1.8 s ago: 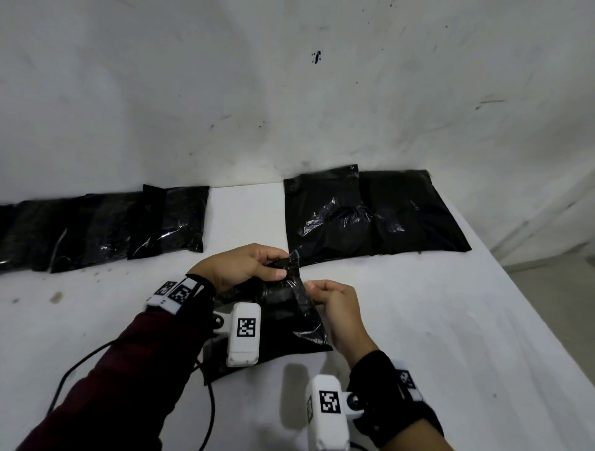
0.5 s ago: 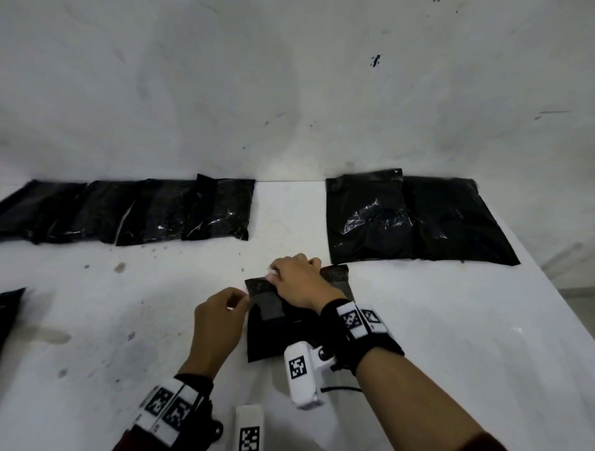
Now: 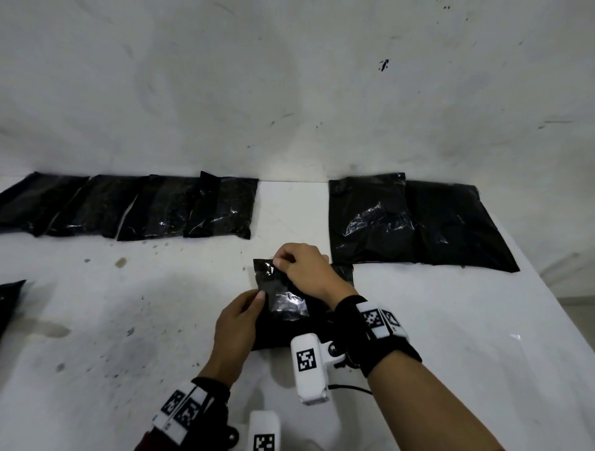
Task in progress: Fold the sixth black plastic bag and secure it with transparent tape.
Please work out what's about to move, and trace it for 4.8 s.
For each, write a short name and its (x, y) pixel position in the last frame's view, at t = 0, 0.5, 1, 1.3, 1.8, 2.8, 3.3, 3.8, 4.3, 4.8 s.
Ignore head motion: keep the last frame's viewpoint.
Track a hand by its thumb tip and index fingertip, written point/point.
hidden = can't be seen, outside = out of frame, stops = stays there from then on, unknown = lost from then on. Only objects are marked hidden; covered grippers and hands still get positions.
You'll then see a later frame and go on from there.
black plastic bag: (297, 304) (291, 302) (283, 300) (283, 297) (281, 299) (277, 300) (281, 300) (280, 298) (280, 310) (284, 317)
left hand: (260, 293)/(271, 293) (260, 297)/(273, 298) (244, 278)/(231, 268) (276, 287)/(268, 259) (273, 282)/(260, 257) (265, 277)/(259, 255) (249, 275)/(251, 256) (271, 298)/(257, 265) (263, 310)/(249, 282) (264, 322)/(251, 278)
right hand: (276, 259)/(272, 265) (266, 246)/(272, 254) (302, 271)/(307, 260) (280, 285)/(281, 254) (279, 283)/(302, 253) (292, 273)/(297, 253) (306, 275)/(309, 249) (277, 294)/(289, 259) (295, 287)/(321, 266) (317, 298)/(311, 261)

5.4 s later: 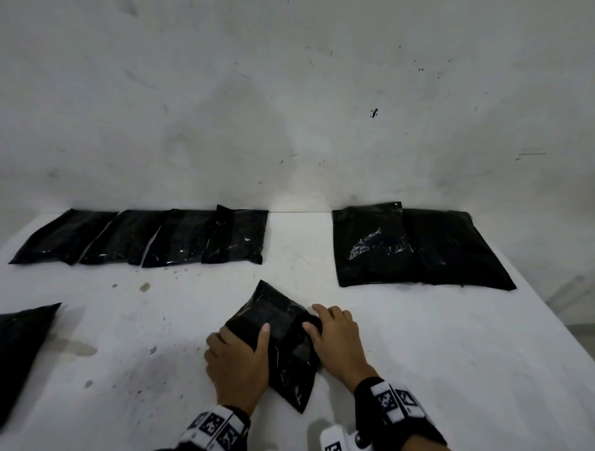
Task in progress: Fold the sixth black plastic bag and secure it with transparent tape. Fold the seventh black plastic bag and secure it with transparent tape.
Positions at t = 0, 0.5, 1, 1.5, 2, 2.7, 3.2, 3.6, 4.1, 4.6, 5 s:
black plastic bag: (279, 341) (281, 293) (288, 234) (292, 232) (298, 236) stops
black plastic bag: (372, 245) (372, 245) (372, 245) (372, 245) (372, 246) (391, 242) (401, 261) (388, 354) (393, 370) (392, 373) (385, 373)
left hand: (266, 332)/(231, 336) (286, 302)/(252, 269) (294, 244)/(284, 223) (309, 249)/(305, 231) (349, 274)/(343, 279) (341, 191)/(347, 189) (352, 260)/(355, 248) (345, 422)/(344, 415) (388, 410)/(352, 394) (402, 439)/(357, 384) outside/(371, 441)
right hand: (306, 318)/(311, 300) (309, 298)/(307, 277) (307, 245)/(316, 239) (349, 237)/(355, 228) (426, 268)/(431, 271) (463, 192)/(469, 193) (481, 253)/(496, 247) (459, 410)/(474, 404) (468, 400)/(456, 363) (447, 425)/(430, 376) outside

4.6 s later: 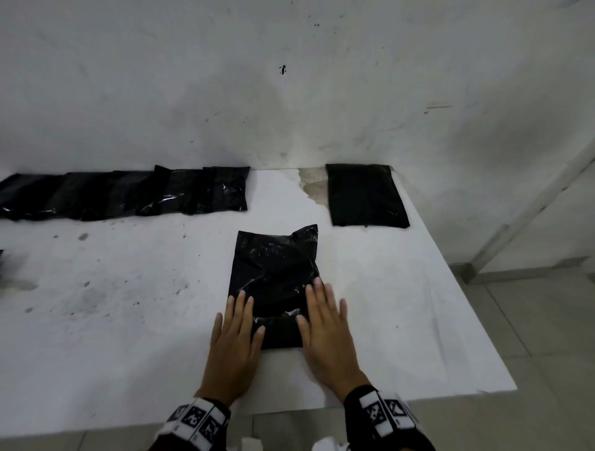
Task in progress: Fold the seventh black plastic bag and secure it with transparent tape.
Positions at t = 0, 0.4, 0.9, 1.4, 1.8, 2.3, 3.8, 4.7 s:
black plastic bag: (275, 286) (278, 290) (277, 292) (278, 295) (277, 296) (277, 299) (277, 294) (274, 279)
left hand: (264, 325)/(248, 296) (268, 357)/(262, 339) (245, 340)/(239, 317) (230, 359)/(232, 321) (233, 364)/(232, 323) (198, 338)/(205, 325) (227, 326)/(229, 329) (222, 311)/(226, 310)
right hand: (299, 313)/(307, 288) (284, 359)/(286, 347) (322, 333)/(330, 309) (333, 342)/(330, 309) (336, 337)/(332, 309) (361, 323)/(350, 312) (336, 315)/(329, 314) (334, 310)/(329, 304)

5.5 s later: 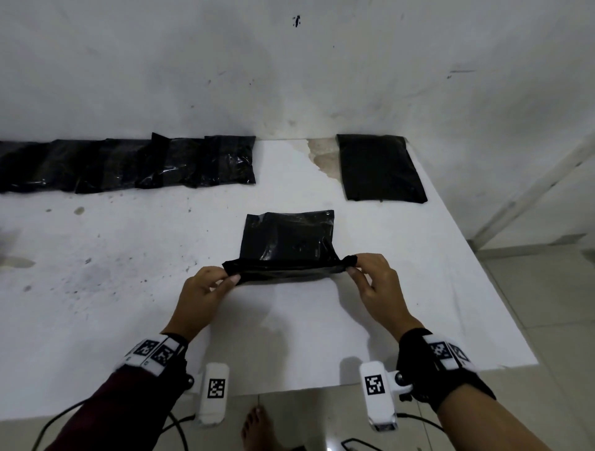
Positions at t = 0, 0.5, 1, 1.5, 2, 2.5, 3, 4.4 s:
black plastic bag: (289, 249) (287, 249) (291, 256) (290, 258) (287, 257) (288, 256) (285, 257) (294, 261)
left hand: (232, 277)/(229, 291) (231, 252)/(234, 269) (239, 285)/(243, 284) (241, 266)/(228, 294) (286, 265)/(273, 239) (294, 269)/(275, 241) (277, 264)/(252, 244) (425, 288)/(388, 250)
right hand: (350, 266)/(344, 265) (346, 248)/(346, 264) (347, 255)/(348, 270) (344, 257)/(344, 274) (341, 255)/(347, 277) (295, 258)/(300, 243) (295, 254)/(321, 228) (417, 244)/(416, 242)

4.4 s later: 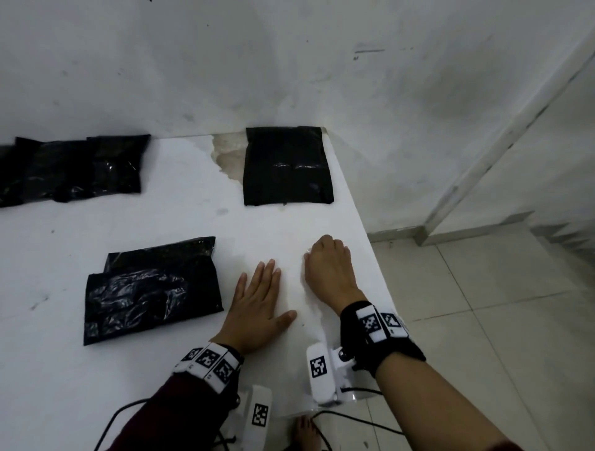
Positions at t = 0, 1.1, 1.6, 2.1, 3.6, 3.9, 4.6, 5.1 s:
strip of transparent tape: hidden hidden hidden hidden (299, 289) (299, 289) (301, 290) (308, 301)
right hand: (312, 254)/(316, 249) (291, 250)/(292, 243) (290, 249)/(292, 245) (292, 249)/(294, 249) (295, 241)/(291, 247) (294, 248)/(290, 242) (309, 249)/(297, 251) (318, 253)/(306, 260)

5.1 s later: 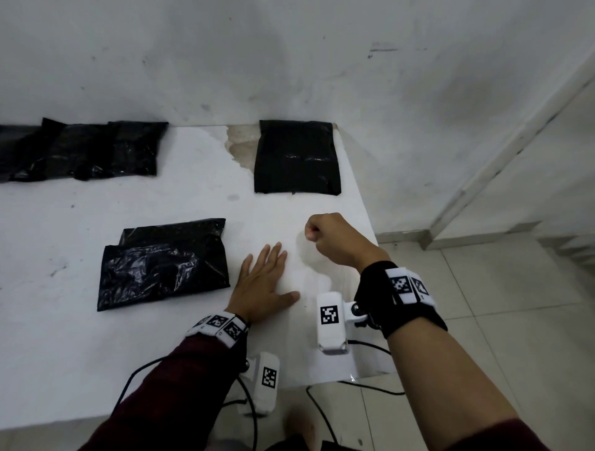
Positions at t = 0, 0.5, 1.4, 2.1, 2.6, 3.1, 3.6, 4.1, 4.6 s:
black plastic bag: (165, 264) (165, 264) (165, 264) (165, 264) (165, 264) (165, 264) (165, 264) (165, 264) (190, 259)
strip of transparent tape: (312, 279) (317, 289) (332, 302) (309, 261) (193, 220) (152, 233) (158, 243) (160, 245) (187, 237)
left hand: (299, 294)/(288, 248) (308, 295)/(308, 299) (306, 352)/(320, 359) (255, 346)/(254, 325) (109, 265)/(119, 264) (77, 242)/(78, 248) (95, 242)/(100, 263) (100, 254)/(89, 280) (199, 211)/(202, 203)
right hand: (324, 238)/(312, 243) (331, 234)/(320, 244) (333, 206)/(332, 216) (352, 143)/(346, 154) (293, 167)/(289, 170) (260, 226)/(254, 222) (257, 239)/(255, 238) (254, 239)/(246, 239) (255, 239)/(245, 244)

